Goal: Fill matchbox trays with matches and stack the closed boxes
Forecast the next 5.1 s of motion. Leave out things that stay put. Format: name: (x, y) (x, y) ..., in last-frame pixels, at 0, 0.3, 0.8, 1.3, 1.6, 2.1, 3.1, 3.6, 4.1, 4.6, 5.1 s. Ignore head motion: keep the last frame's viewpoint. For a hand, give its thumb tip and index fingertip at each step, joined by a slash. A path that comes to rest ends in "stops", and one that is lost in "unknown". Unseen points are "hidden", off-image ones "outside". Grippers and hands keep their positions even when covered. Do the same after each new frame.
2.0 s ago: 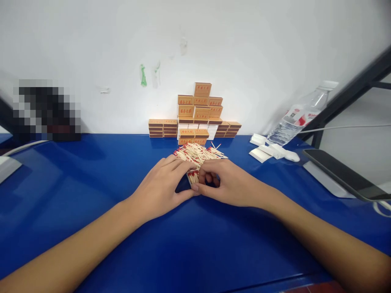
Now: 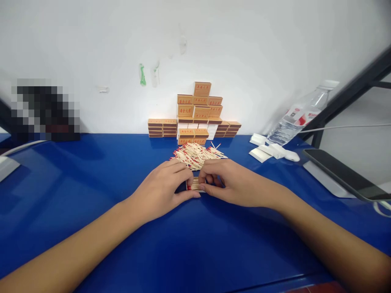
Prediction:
left hand: (200, 195)/(189, 188) (200, 195)/(189, 189) (200, 193)/(195, 191) (199, 192)/(194, 189) (199, 193)/(195, 190) (198, 192)/(195, 191) (200, 194)/(192, 182) (201, 194)/(195, 179) stops
right hand: (203, 187)/(205, 190) (203, 188)/(205, 191) (206, 187)/(206, 192) (210, 169)/(210, 174) (209, 178)/(207, 182) (210, 190)/(209, 193) (205, 187)/(208, 190) (202, 186)/(207, 191) (209, 187)/(206, 192) (209, 188)/(209, 192) (209, 185)/(209, 190)

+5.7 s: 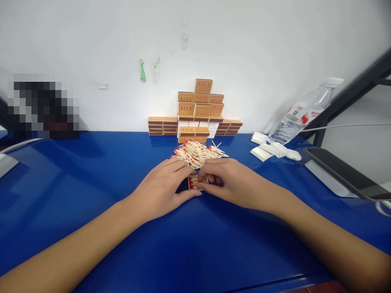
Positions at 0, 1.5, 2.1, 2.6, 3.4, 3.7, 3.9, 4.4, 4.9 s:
red-tipped match: hidden (215, 150) (218, 150) (207, 162) (199, 181) (199, 180) (199, 183) hidden hidden
right hand: (199, 184)/(205, 187) (216, 150)/(219, 154) (221, 149)/(223, 153) (210, 162)/(214, 167) (203, 182)/(203, 186) (202, 180)/(203, 183) (201, 182)/(202, 184) (218, 158)/(221, 160) (217, 163)/(224, 168)

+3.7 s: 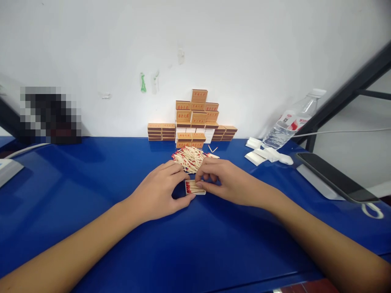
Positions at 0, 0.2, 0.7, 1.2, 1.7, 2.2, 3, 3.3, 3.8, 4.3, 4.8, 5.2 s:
red-tipped match: hidden hidden hidden hidden hidden hidden hidden hidden (215, 165) (216, 166) (198, 176) (196, 189)
right hand: (198, 184)/(199, 187) (197, 186)/(198, 188) (213, 163)/(216, 165) (213, 168)/(219, 172) (218, 158)/(213, 152) (215, 160)/(216, 161) (216, 166)/(218, 169) (219, 169)/(221, 170) (221, 168)/(222, 171) (220, 170)/(223, 173) (203, 179)/(207, 181) (207, 193)/(207, 193)

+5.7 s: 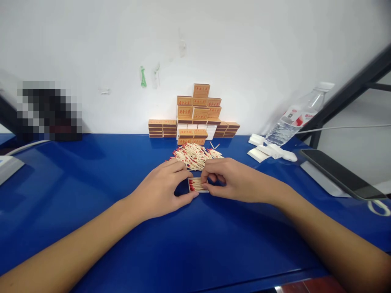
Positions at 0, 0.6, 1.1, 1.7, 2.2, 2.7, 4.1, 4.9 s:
red-tipped match: (219, 169) (219, 169) (219, 169) (198, 181) (198, 182) (198, 181) hidden hidden
right hand: (207, 186)/(207, 188) (215, 161)/(215, 164) (222, 172)/(228, 173) (203, 180)/(208, 183) (202, 180)/(203, 182) (202, 182)/(207, 186) (211, 161)/(214, 165) (222, 158)/(226, 161)

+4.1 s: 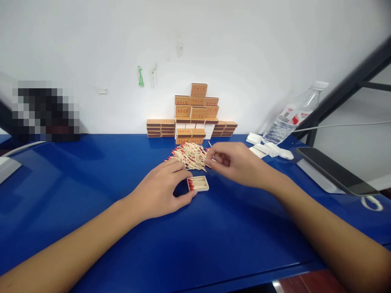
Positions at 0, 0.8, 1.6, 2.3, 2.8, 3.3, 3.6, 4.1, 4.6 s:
red-tipped match: hidden (218, 156) (197, 178) hidden hidden hidden hidden hidden hidden
red-tipped match: hidden (215, 145) (215, 145) (215, 145) (215, 145) (212, 144) (215, 144) (196, 176) (196, 176)
right hand: (209, 160)/(213, 164) (220, 157)/(224, 160) (201, 178)/(201, 181) (223, 149)/(223, 151) (219, 145)/(218, 148) (209, 143)/(216, 150) (216, 144)/(222, 151) (197, 174)/(203, 178) (197, 174)/(200, 176)

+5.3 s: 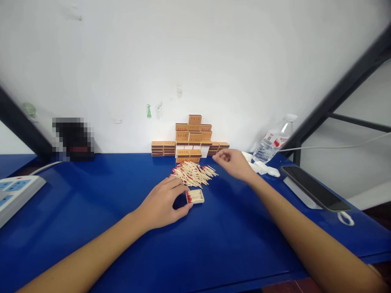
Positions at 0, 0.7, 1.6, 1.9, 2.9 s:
white matchbox tray with matches: (195, 196) (196, 197) (191, 184) (187, 180) (181, 171)
orange matchbox sleeve: (224, 144) (224, 144) (224, 143) (234, 138) (193, 166)
left hand: (191, 202)/(190, 197) (192, 203)/(191, 196) (187, 192)/(187, 181) (184, 187)/(183, 176) (180, 179)/(180, 166)
right hand: (214, 157)/(216, 161) (222, 136)/(226, 142) (224, 143)/(231, 148) (235, 137)/(242, 145) (198, 172)/(192, 163)

